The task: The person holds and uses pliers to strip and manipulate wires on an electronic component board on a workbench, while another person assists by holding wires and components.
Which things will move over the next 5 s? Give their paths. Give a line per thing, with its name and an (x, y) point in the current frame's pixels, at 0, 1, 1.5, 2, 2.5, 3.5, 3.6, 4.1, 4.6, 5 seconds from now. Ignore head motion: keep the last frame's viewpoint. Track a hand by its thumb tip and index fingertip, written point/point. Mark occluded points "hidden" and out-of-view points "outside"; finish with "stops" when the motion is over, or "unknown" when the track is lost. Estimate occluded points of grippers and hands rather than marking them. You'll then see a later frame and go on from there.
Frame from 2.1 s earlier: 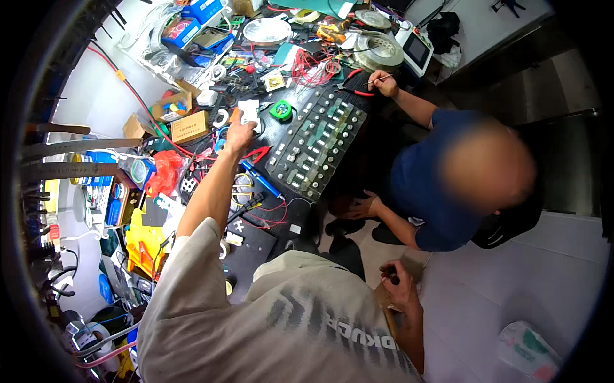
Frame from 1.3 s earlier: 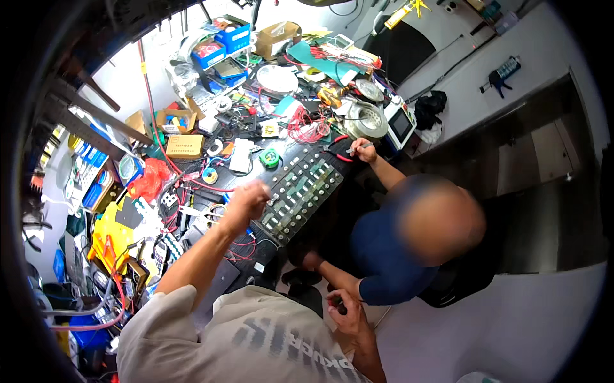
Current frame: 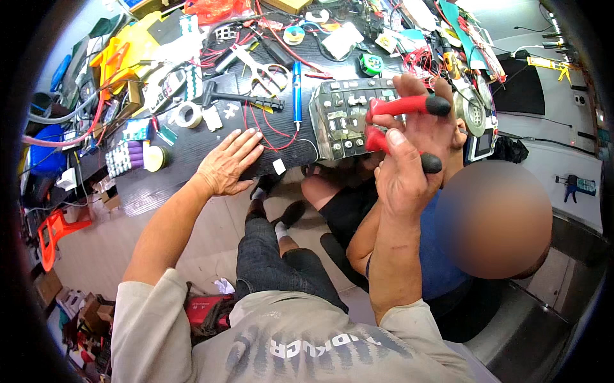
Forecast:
red-handled pliers: (389, 123) (360, 84) (354, 95) (357, 81) (363, 86) (361, 105) (374, 113) (381, 105) (368, 103) (376, 106)
right hand: (395, 131)/(438, 81) (366, 76)/(385, 38) (373, 92)/(383, 64) (372, 59)/(374, 36) (383, 63)/(388, 39) (422, 122)/(402, 101) (440, 131)/(423, 113) (423, 103)/(432, 74) (405, 100)/(425, 72) (429, 103)/(428, 80)

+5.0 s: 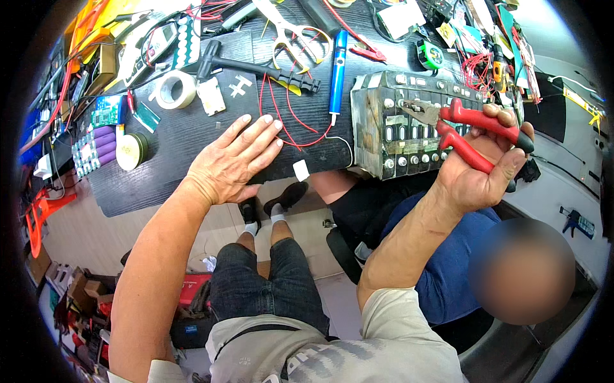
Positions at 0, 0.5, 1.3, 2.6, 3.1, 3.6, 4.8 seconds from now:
red-handled pliers: (456, 126) (456, 121) (454, 81) (300, 245) (269, 293) (239, 358) (465, 381)
left hand: (255, 190)/(282, 139) (254, 192)/(282, 140) (253, 190)/(281, 140) (257, 175)/(281, 131) (225, 251)/(235, 250) (195, 211)/(204, 218) (255, 177)/(279, 141)
right hand: (526, 158)/(525, 121) (529, 135)/(524, 108) (509, 41)/(486, 31) (334, 232)/(338, 220) (309, 301)/(321, 288) (252, 374)/(311, 356) outside/(555, 337)

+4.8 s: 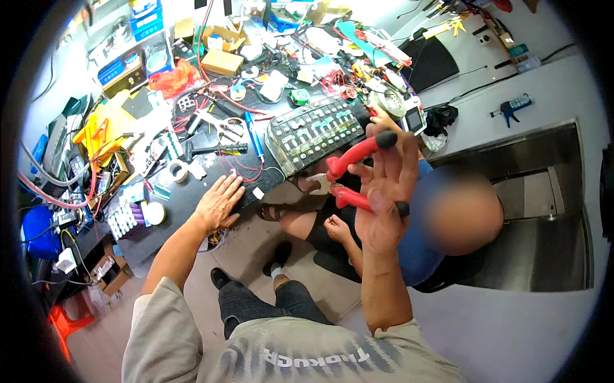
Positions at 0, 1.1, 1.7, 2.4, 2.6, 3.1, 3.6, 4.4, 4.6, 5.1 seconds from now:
red-handled pliers: (349, 180) (303, 109) (326, 89) (306, 108) (303, 109) (306, 110) (308, 103) (303, 109) (299, 109) (293, 105)
left hand: (237, 216)/(242, 188) (234, 227)/(244, 192) stops
right hand: (372, 188)/(409, 129) (308, 111)/(316, 78) (346, 75)/(355, 54) (319, 99)/(326, 73) (315, 107)/(318, 79) (325, 103)/(325, 78) (309, 67)/(305, 71) (317, 95)/(322, 75) (304, 103)/(312, 78) (284, 88)/(290, 84)

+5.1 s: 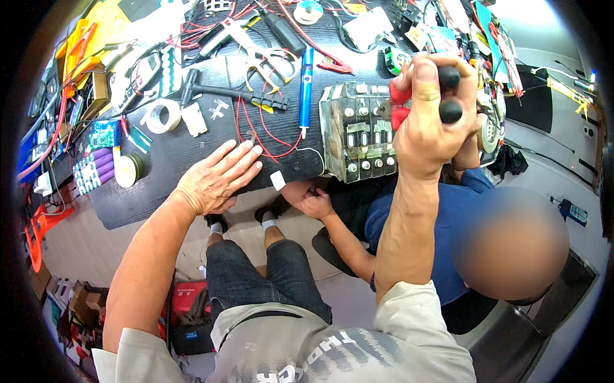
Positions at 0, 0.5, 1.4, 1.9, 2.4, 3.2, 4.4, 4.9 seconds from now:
red-handled pliers: (408, 101) (432, 109) (427, 117) (418, 111) (389, 88) (426, 115) (415, 133) (406, 142)
right hand: (410, 58)/(424, 57) (491, 95)/(476, 91) (497, 121)/(488, 87) (458, 92)/(454, 82) (368, 58)/(370, 55) (476, 87)/(469, 88) (447, 118)/(447, 107) (427, 112)/(439, 121)

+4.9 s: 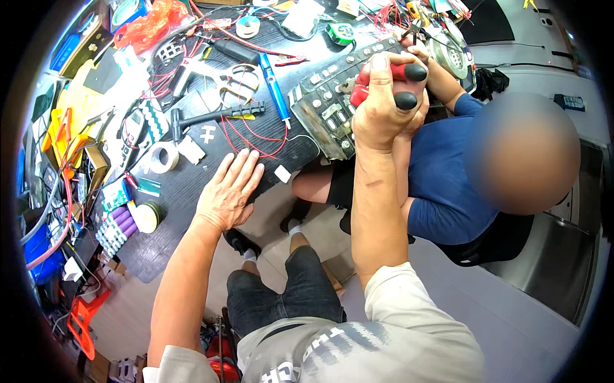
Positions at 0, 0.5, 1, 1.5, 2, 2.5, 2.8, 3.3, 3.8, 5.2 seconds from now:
red-handled pliers: (369, 88) (379, 75) (362, 69) (360, 78) (298, 266) (318, 290) (334, 305) (351, 314) (370, 290) (359, 302)
right hand: (374, 56)/(388, 59) (353, 49)/(380, 48) (332, 55)/(362, 48) (335, 66)/(355, 56) (260, 237)/(271, 230) (309, 309)/(298, 320) (333, 321)/(317, 334) (346, 319)/(336, 306) (362, 296)/(355, 276) (359, 298)/(365, 289)

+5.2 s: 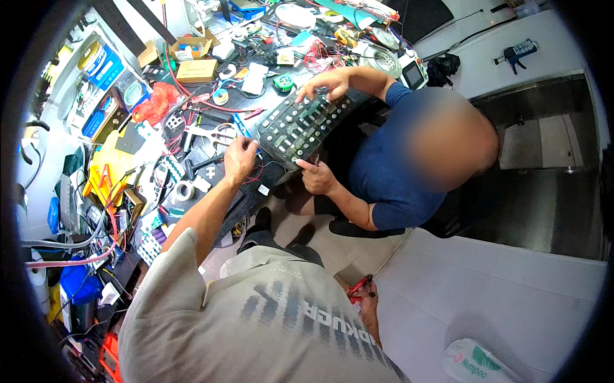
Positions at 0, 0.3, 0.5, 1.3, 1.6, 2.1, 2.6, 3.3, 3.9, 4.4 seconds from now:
red-handled pliers: (359, 290) (361, 251) (340, 229) (294, 106) (291, 107) (292, 104) (297, 97) (287, 109) (286, 106) (298, 101)
left hand: (253, 144)/(250, 145) (250, 192)/(246, 172) (250, 197)/(243, 170) (251, 202)/(243, 173) stops
right hand: (358, 286)/(362, 278) (364, 251)/(370, 231) (347, 232)/(353, 198) (299, 112)/(301, 66) (299, 115)/(294, 71) (298, 99)/(298, 64) (304, 90)/(306, 54) (288, 107)/(288, 79) (289, 101)/(291, 74) (311, 77)/(304, 66)

